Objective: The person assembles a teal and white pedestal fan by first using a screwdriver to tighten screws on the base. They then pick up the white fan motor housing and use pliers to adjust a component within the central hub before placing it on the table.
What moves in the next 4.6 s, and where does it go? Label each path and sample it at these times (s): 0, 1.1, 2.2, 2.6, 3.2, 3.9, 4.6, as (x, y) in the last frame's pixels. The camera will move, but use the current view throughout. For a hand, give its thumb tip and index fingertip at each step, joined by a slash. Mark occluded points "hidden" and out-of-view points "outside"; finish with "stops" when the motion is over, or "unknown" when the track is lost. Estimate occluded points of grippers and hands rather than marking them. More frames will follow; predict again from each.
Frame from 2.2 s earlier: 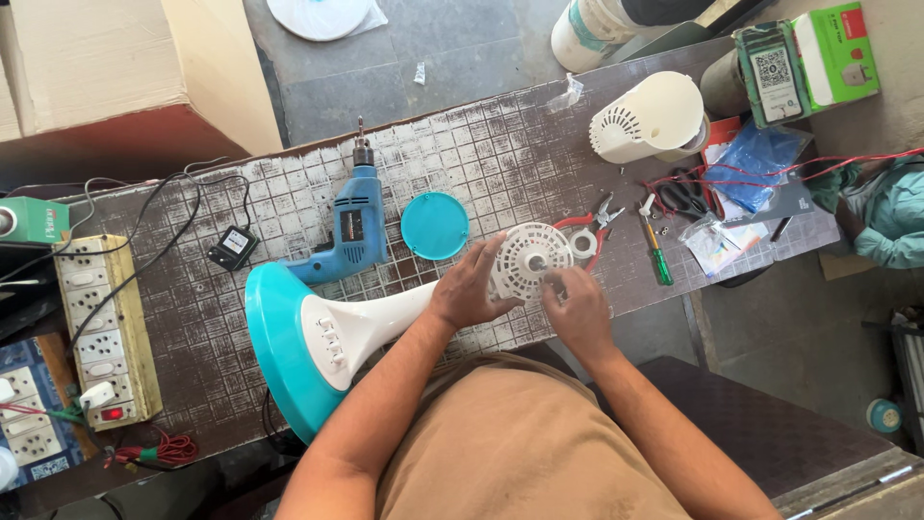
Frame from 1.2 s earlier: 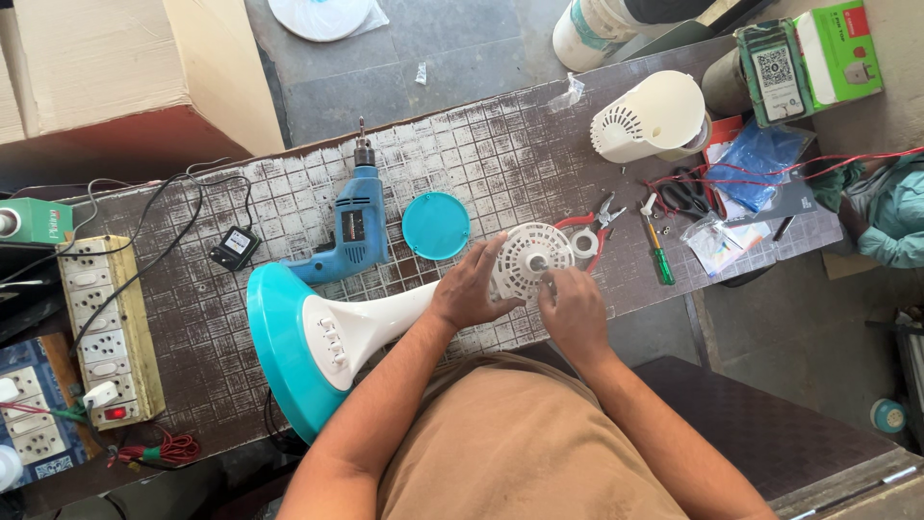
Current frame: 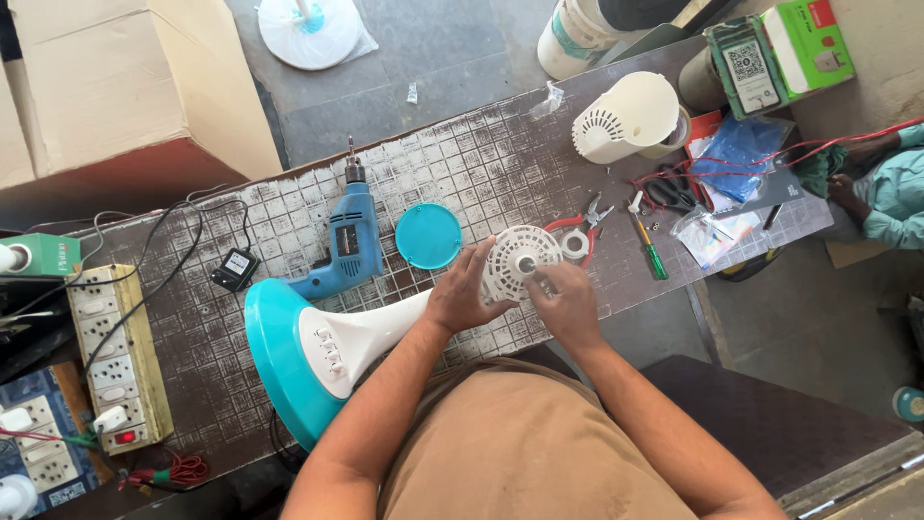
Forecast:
right hand: (526, 281)/(536, 275) (528, 284)/(533, 276) (525, 282)/(542, 281) (523, 283)/(536, 283) (524, 283)/(533, 273) (572, 240)/(575, 246) (611, 172)/(609, 181)

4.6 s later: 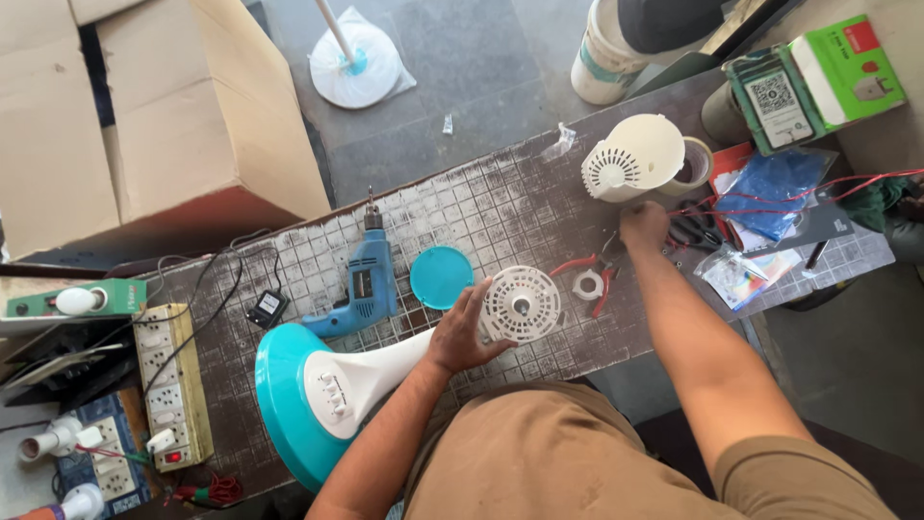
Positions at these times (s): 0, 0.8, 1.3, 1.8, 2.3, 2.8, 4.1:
teal and white fan body: (377, 370) (383, 372) (387, 369) (393, 368) stops
right hand: (627, 211)/(626, 220) (510, 319)/(506, 315) (524, 307)/(515, 308) (533, 301)/(520, 299) (525, 302)/(526, 296) (520, 305)/(518, 303) (527, 313)/(520, 305)

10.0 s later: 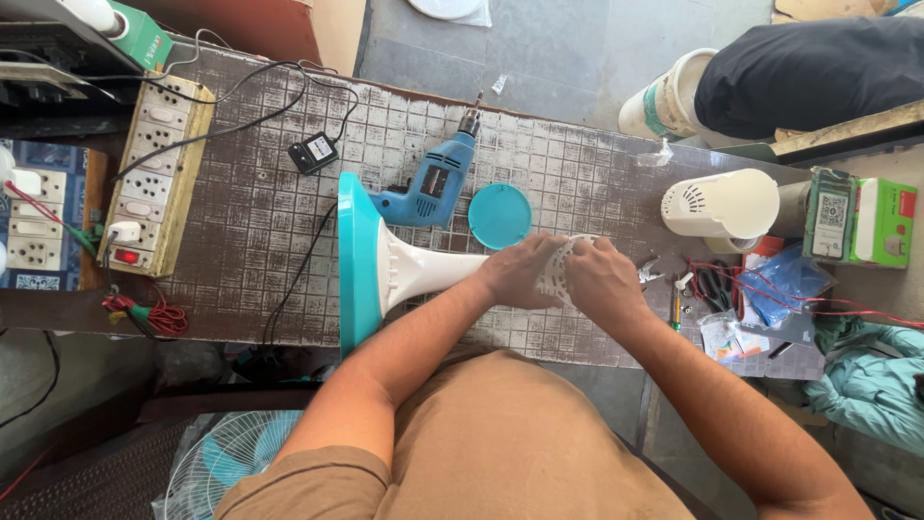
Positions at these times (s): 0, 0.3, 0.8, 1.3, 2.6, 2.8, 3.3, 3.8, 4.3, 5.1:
green-handled screwdriver: (676, 311) (676, 311) (676, 311) (676, 311) (676, 311) (676, 311) (666, 317) (684, 307) (623, 259) (610, 253)
left hand: (557, 307)/(566, 238) (557, 306)/(566, 238) (556, 306)/(566, 238) (557, 305)/(567, 238) (553, 301)/(560, 231) (555, 304)/(568, 230) (563, 297)/(577, 236) (565, 291)/(581, 248) stops
right hand: (574, 279)/(576, 274) (575, 277)/(573, 267) (574, 275)/(570, 264) (576, 276)/(578, 275) (564, 269)/(565, 263) (588, 260)/(602, 242) (657, 327)/(673, 327) (693, 322)/(700, 311) (642, 272)/(626, 259) (618, 271)/(626, 251)

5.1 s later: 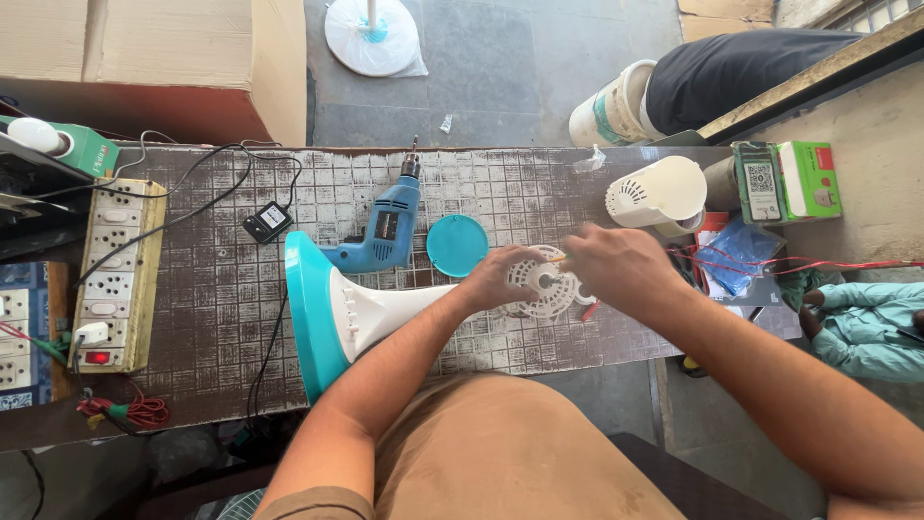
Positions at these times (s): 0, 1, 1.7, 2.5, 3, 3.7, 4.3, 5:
teal and white fan body: (396, 308) (394, 308) (390, 307) (385, 307) (370, 308) stops
green-handled screwdriver: (557, 259) (556, 249) (548, 248) (561, 249) (585, 265) (578, 266) hidden hidden
left hand: (536, 302)/(543, 263) (537, 300)/(544, 261) (535, 297)/(539, 259) (532, 296)/(538, 257) (533, 297)/(542, 268) (529, 297)/(543, 274) (527, 292)/(526, 272) (529, 293)/(534, 270)
right hand: (568, 273)/(572, 253) (572, 257)/(561, 233) (574, 273)/(566, 244) (569, 241)/(586, 246) (597, 279)/(597, 266) (576, 275)/(592, 274) (575, 270)/(555, 240) (588, 271)/(570, 252)

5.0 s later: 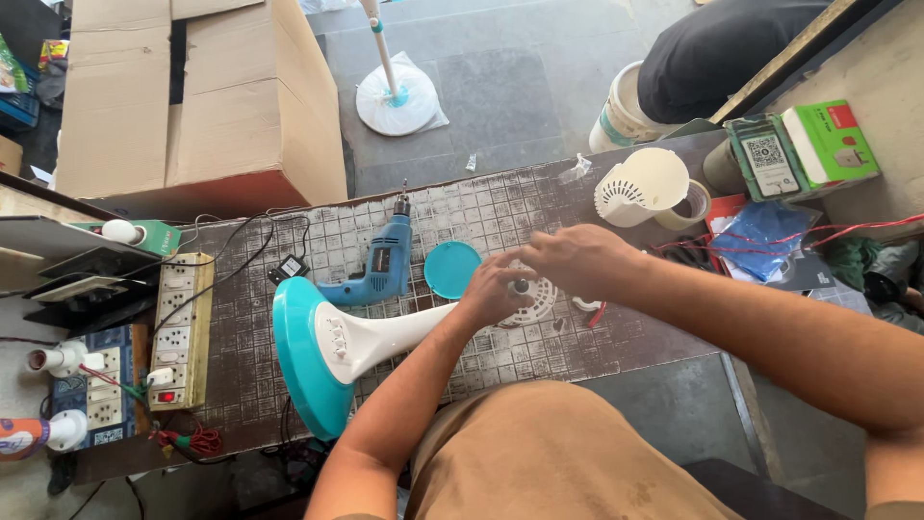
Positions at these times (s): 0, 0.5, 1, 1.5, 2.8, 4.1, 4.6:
left hand: (532, 305)/(535, 284) (529, 303)/(528, 289) (529, 301)/(536, 278) (528, 311)/(536, 273) (526, 302)/(534, 271) (529, 324)/(527, 265) (526, 326)/(528, 263)
right hand: (553, 275)/(533, 260) (548, 277)/(543, 271) (555, 270)/(550, 259) (567, 278)/(560, 267) (555, 289)/(556, 287) (555, 299)/(537, 279) (540, 278)/(525, 266)

